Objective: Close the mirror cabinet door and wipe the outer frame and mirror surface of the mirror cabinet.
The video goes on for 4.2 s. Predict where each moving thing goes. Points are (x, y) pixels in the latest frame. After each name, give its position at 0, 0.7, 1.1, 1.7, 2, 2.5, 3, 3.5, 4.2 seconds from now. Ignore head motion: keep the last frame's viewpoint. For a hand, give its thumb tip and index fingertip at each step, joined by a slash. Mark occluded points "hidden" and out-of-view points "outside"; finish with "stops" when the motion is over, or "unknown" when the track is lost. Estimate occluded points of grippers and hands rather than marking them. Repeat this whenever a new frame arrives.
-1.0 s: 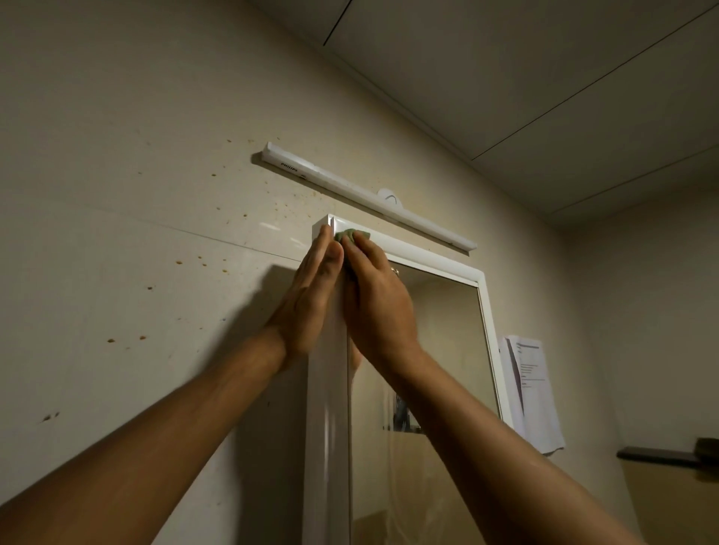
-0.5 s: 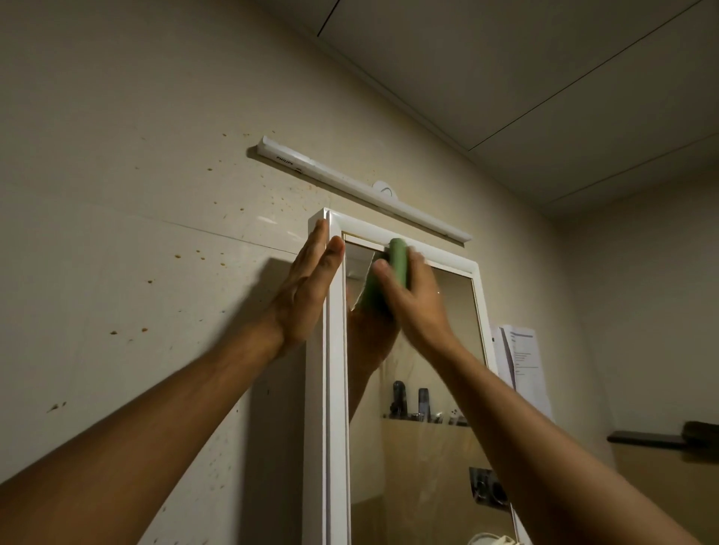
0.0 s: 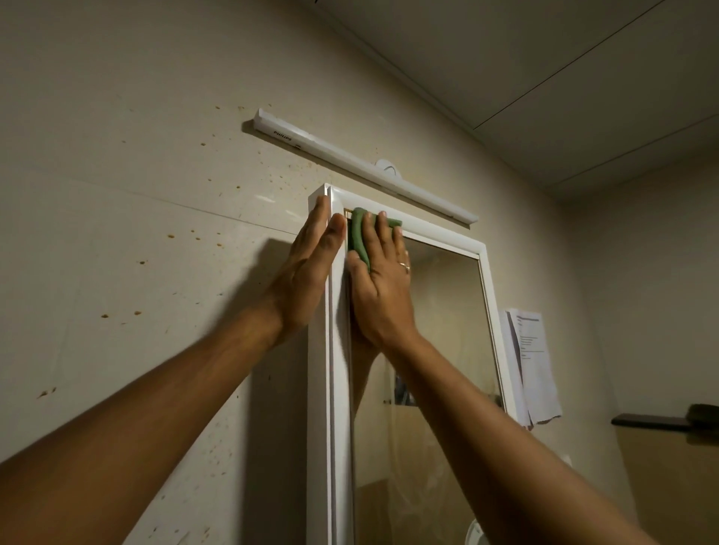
green cleaning cloth: (368, 234) (467, 274) (419, 257) (418, 303) (480, 331) (373, 296) (465, 321) (446, 348) (470, 363)
left hand: (345, 225)/(329, 189) (363, 248)/(325, 201) (354, 245)/(323, 202) (362, 257)/(326, 209) (365, 262)/(328, 214) (351, 255)/(327, 210) (372, 280)/(333, 228) (370, 275)/(333, 232) (367, 295)/(334, 248)
right hand: (357, 251)/(372, 214) (463, 283)/(470, 257) (403, 260)/(418, 234) (416, 324)/(420, 285) (470, 343)/(479, 313) (346, 335)/(355, 285) (462, 335)/(470, 304) (422, 367)/(439, 327) (459, 382)/(472, 342)

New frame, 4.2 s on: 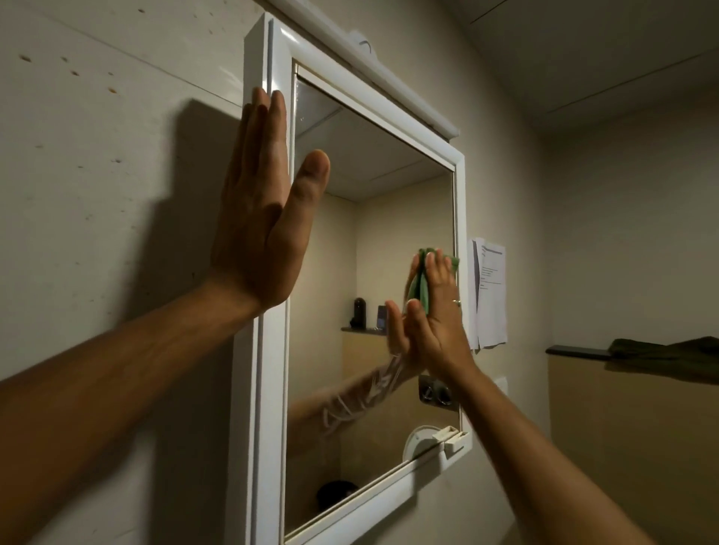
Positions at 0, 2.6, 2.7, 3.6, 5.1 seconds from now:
green cleaning cloth: (430, 279) (406, 382) (361, 373) (451, 395) hidden
left hand: (310, 164)/(273, 105) (316, 225)/(271, 165) (317, 222)/(271, 163) (321, 240)/(273, 184) unknown
right hand: (416, 296)/(435, 258) (353, 414)/(411, 356) (304, 427)/(375, 351) (430, 356)/(441, 400) unknown

